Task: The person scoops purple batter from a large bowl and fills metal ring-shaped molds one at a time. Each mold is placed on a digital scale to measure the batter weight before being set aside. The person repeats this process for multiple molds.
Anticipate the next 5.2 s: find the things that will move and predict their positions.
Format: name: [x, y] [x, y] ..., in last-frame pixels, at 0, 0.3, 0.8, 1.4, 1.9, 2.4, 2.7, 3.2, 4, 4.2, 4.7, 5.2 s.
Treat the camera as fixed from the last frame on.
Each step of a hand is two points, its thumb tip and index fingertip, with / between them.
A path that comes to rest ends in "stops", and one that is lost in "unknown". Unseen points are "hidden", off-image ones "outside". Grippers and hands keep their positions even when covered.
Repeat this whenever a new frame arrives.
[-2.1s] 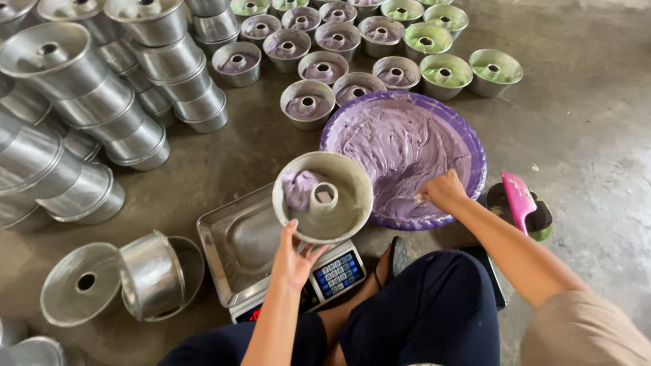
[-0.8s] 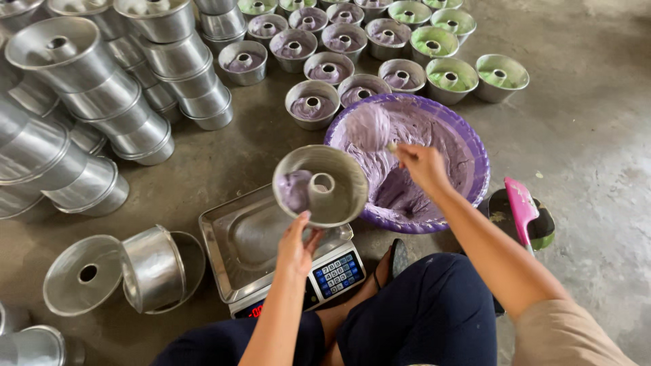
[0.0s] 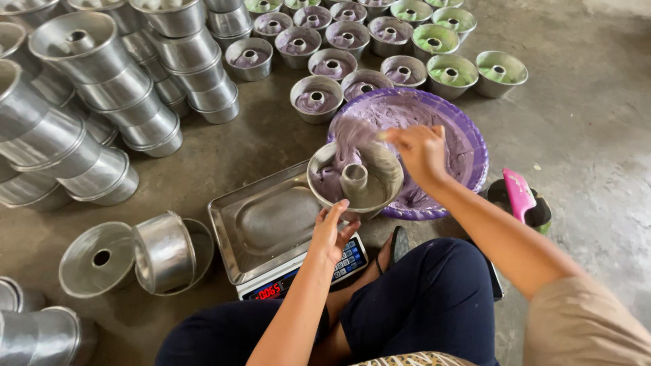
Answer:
metal ring mold: [355, 179] [355, 175] [324, 173] [338, 175] [295, 197] [277, 226] stops
batter-coated spatula: [361, 135] [424, 171] [401, 191] [351, 135] [305, 184] [283, 177] [286, 173] [327, 149] [370, 183] [343, 169] [266, 236] [271, 191]
left hand: [341, 204]/[333, 206] [334, 198]/[339, 204] [308, 201]/[312, 203] [328, 205]/[330, 206] [287, 233]/[292, 234] [279, 258]/[281, 261] [222, 282]/[218, 277] [220, 283]/[216, 276] [233, 259]/[226, 254] [230, 260]/[225, 255] [221, 276]/[219, 271] [222, 274]/[221, 268]
right hand: [394, 140]/[389, 133] [436, 171]/[433, 172] [419, 189]/[419, 189] [386, 141]/[383, 137] [329, 184]/[317, 175] [300, 193]/[295, 191] [308, 198]/[303, 190] [348, 180]/[344, 171] [381, 184]/[383, 184] [363, 182]/[360, 180] [291, 248]/[293, 238] [298, 212]/[288, 211]

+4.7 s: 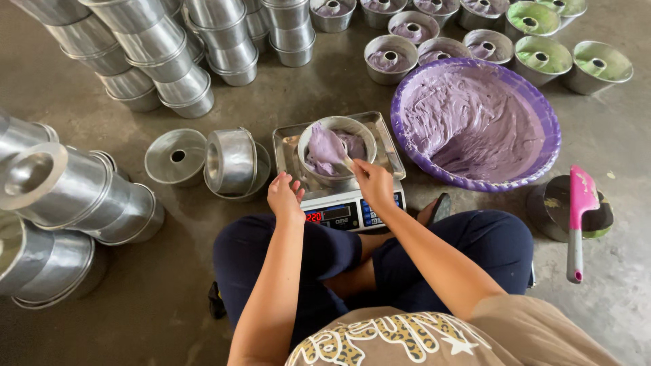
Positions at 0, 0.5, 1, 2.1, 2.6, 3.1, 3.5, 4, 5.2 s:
metal ring mold: [337, 150] [337, 150] [337, 150] [342, 149] [333, 152] [329, 150] [330, 150] [331, 147] [350, 78]
batter-coated spatula: [334, 150] [355, 104] [336, 136] [311, 130] [299, 137] [306, 130] [328, 123] [336, 125] [373, 26]
left hand: [286, 175]/[285, 173] [287, 175]/[287, 171] [292, 172]/[291, 166] [308, 146]/[308, 141] [295, 143]/[294, 141] [297, 146]/[293, 146] [305, 168]/[305, 171] [312, 166]/[315, 170] [338, 81]/[332, 84]
right hand: [352, 166]/[355, 160] [372, 128]/[363, 127] [363, 133]/[360, 131] [312, 123]/[311, 110] [304, 137]/[304, 128] [318, 123]/[316, 117] [343, 110]/[348, 109] [355, 119]/[355, 119] [388, 46]/[386, 45]

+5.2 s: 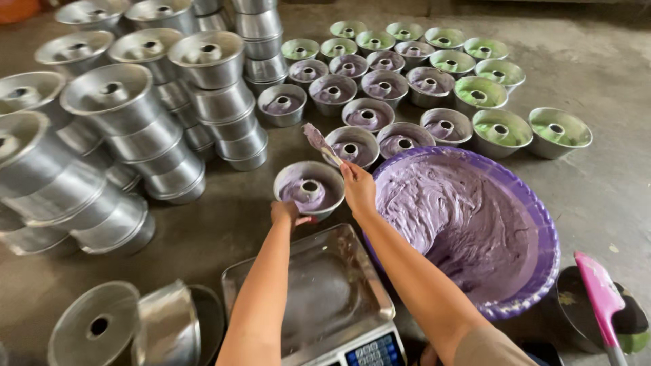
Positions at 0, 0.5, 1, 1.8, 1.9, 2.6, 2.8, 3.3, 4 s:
metal ring mold: [309, 190] [352, 144] [361, 134] stops
metal ring mold: [166, 327] [166, 327] [166, 327] [182, 307] [180, 307] [268, 270] [319, 274] [345, 260] [356, 241]
batter-coated spatula: [323, 146] [353, 122] [345, 150] [187, 298] [171, 298] [263, 251] [329, 245] [435, 228] [437, 226]
metal ring mold with purple batter: [351, 149] [368, 112] [383, 103] stops
metal ring mold with purple batter: [367, 117] [389, 88] [390, 76] stops
left hand: [296, 199]/[291, 200] [356, 157]/[346, 154] [349, 187]/[345, 175] [200, 327]/[143, 322] [198, 327]/[130, 321] [221, 311]/[240, 290] [279, 304]/[297, 289] [322, 304]/[323, 295] [331, 274]/[336, 269]
right hand: [344, 166]/[342, 162] [369, 141]/[368, 139] [365, 171]/[361, 172] [220, 321]/[220, 319] [203, 319]/[203, 317] [294, 288]/[294, 282] [355, 289]/[353, 283] [453, 265]/[451, 252] [473, 235]/[458, 225]

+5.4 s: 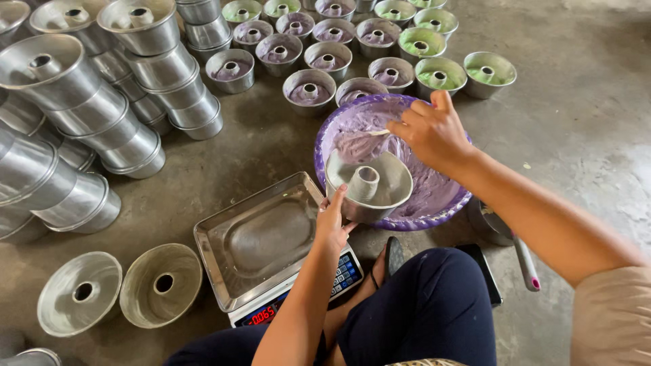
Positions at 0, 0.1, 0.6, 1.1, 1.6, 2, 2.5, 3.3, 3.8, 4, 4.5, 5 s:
metal ring mold: [368, 184] [371, 184] [368, 184] [322, 189] [321, 180] [311, 178] [330, 183] [345, 184] [325, 179] [316, 178] [307, 181] [327, 187]
batter-coated spatula: [363, 141] [365, 142] [352, 159] [396, 200] [385, 197] [375, 200] [362, 120] [359, 124] [410, 170] [395, 195] [362, 154] [333, 153]
left hand: [342, 187]/[336, 194] [343, 187]/[341, 192] [341, 193]/[320, 197] [288, 211]/[294, 212] [295, 207]/[302, 207] [287, 206]/[291, 205] [308, 203]/[304, 207] [323, 203]/[326, 205] [310, 210]/[305, 204] [298, 209]/[295, 205] [287, 210]/[289, 210] [318, 210]/[316, 213]
right hand: [402, 130]/[392, 126] [405, 129]/[392, 124] [388, 149]/[376, 145] [416, 193]/[414, 198] [406, 186]/[403, 190] [388, 194]/[389, 198] [390, 135]/[388, 130] [390, 137]/[387, 130] [428, 164]/[424, 169] [412, 190]/[411, 193] [380, 168]/[375, 174] [356, 147]/[358, 146]

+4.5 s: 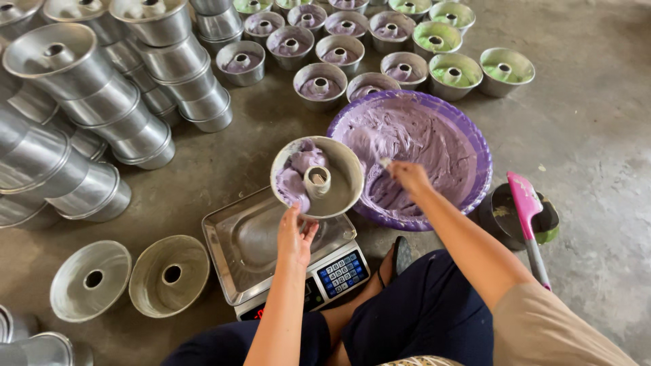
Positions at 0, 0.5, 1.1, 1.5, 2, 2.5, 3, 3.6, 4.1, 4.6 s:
metal ring mold: [316, 178] [336, 184] [254, 219] [272, 227] stops
batter-coated spatula: [373, 151] [345, 151] [270, 196] [295, 147] [360, 143] [378, 139] [374, 178] [339, 161] [259, 246] [311, 151]
left hand: [296, 206]/[297, 206] [327, 207]/[325, 210] [249, 242]/[251, 245] [267, 251]/[263, 253] [205, 275]/[197, 267] [214, 265]/[208, 258] [219, 265]/[214, 259] [223, 265]/[217, 259] [210, 274]/[205, 265] [213, 275]/[210, 267]
right hand: [391, 167]/[385, 172] [369, 146]/[370, 144] [290, 195]/[284, 187] [317, 172]/[314, 163] [375, 170]/[374, 161] [396, 158]/[394, 149] [388, 175]/[389, 177] [361, 181]/[357, 176] [291, 257]/[283, 247] [336, 180]/[326, 176]

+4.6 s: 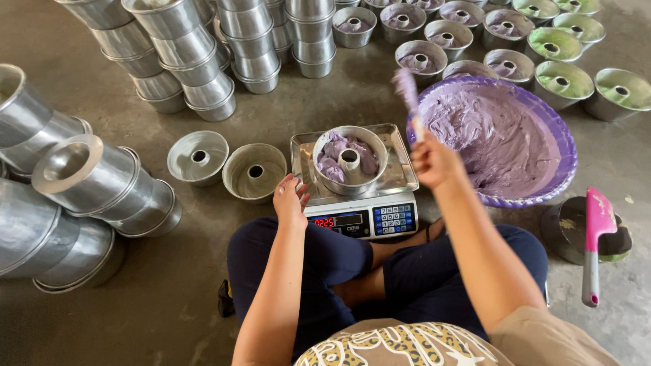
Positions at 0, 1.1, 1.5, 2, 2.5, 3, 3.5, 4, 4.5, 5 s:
batter-coated spatula: [410, 100] [445, 142] [441, 139] [353, 169] [336, 156] [337, 153] [348, 132] [325, 139] [316, 142] [341, 135]
left hand: [295, 180]/[292, 175] [305, 179]/[301, 173] [297, 180]/[293, 174] [305, 180]/[302, 173] [327, 173]/[317, 165] [325, 166]/[317, 157] [342, 188]/[335, 184] [318, 161]/[313, 157] [312, 159]/[308, 157] [329, 180]/[327, 183]
right hand: [424, 131]/[415, 127] [457, 143]/[454, 143] [444, 146]/[444, 143] [371, 178]/[371, 172] [346, 156]/[348, 155] [351, 148]/[343, 143] [356, 113]/[361, 108] [328, 126]/[334, 118] [328, 136]/[327, 128] [358, 124]/[361, 125]

